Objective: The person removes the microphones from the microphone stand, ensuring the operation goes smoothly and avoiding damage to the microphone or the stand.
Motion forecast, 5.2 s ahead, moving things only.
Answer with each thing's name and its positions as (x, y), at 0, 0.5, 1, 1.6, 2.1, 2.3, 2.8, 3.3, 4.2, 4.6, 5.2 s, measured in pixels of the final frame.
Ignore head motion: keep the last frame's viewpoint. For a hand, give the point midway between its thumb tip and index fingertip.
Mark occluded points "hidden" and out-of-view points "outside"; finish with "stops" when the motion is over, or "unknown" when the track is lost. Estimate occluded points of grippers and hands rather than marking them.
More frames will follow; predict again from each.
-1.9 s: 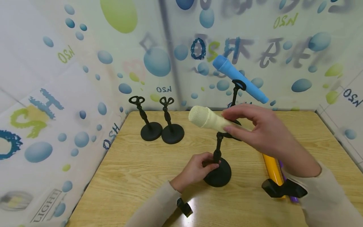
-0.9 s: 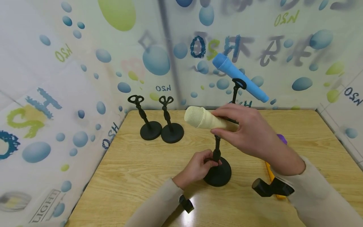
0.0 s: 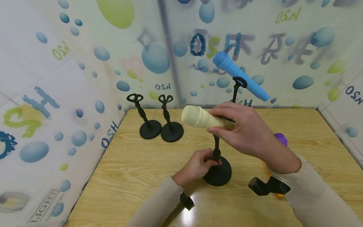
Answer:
cream toy microphone: (229, 125) (227, 125) (225, 124) (220, 123) (217, 122) (215, 121) (211, 120) (207, 120) (201, 117) (198, 116) (193, 114)
right hand: (206, 122) (204, 122) (202, 122) (197, 121) (193, 119) (191, 119) (186, 117) (182, 116) (173, 115) (171, 113) (165, 111)

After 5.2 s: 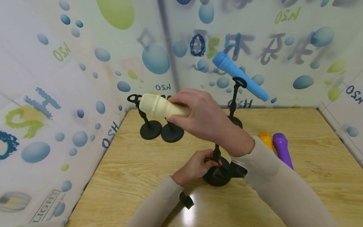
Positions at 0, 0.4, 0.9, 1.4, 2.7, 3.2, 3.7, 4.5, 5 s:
cream toy microphone: (192, 114) (189, 113) (186, 114) (180, 115) (189, 116) (213, 116) (234, 120) (262, 129) (277, 139)
right hand: (165, 112) (161, 111) (158, 111) (152, 113) (162, 114) (186, 113) (209, 114) (245, 117) (260, 124)

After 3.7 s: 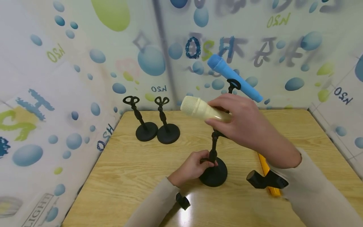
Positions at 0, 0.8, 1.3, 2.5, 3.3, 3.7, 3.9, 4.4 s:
cream toy microphone: (229, 120) (254, 128) (269, 139) (297, 160) (295, 164) stops
right hand: (204, 115) (239, 118) (254, 124) (295, 144) (294, 147) stops

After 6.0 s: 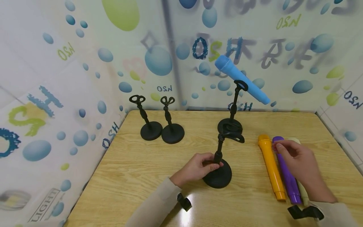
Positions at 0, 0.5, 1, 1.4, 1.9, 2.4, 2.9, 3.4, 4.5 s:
black microphone stand: (218, 157) (218, 157) (218, 157) (218, 157) (218, 157) (218, 157) (218, 158) (218, 159) (210, 157)
right hand: (273, 144) (250, 147) (224, 152) (213, 155) (212, 155) (211, 152) (213, 153) (213, 154) (221, 155)

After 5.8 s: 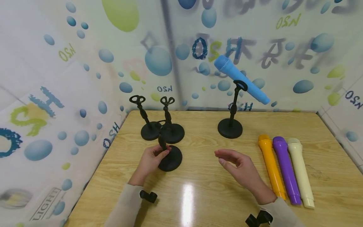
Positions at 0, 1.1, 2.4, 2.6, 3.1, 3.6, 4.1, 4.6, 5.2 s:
black microphone stand: (163, 145) (137, 139) stops
left hand: (167, 150) (140, 142) (146, 152) (157, 151) (181, 143) (202, 136) (214, 126) (223, 116) (232, 110)
right hand: (215, 156) (215, 157) (218, 156) (221, 156) (227, 156) (229, 157) (231, 157) stops

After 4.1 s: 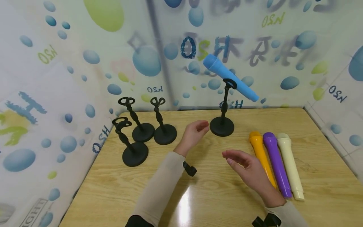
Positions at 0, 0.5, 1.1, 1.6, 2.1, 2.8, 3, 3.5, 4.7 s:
black microphone stand: (224, 108) (224, 108) (224, 109) (224, 111) (221, 115) (215, 127) (213, 131) (210, 138) (209, 145)
blue toy microphone: (230, 78) (230, 78) (230, 78) (230, 80) (226, 84) (219, 96) (216, 100) (212, 107) (212, 114)
left hand: (206, 125) (214, 115) (223, 108) (222, 111) (219, 116) (213, 127) (211, 131) (208, 139) (209, 145)

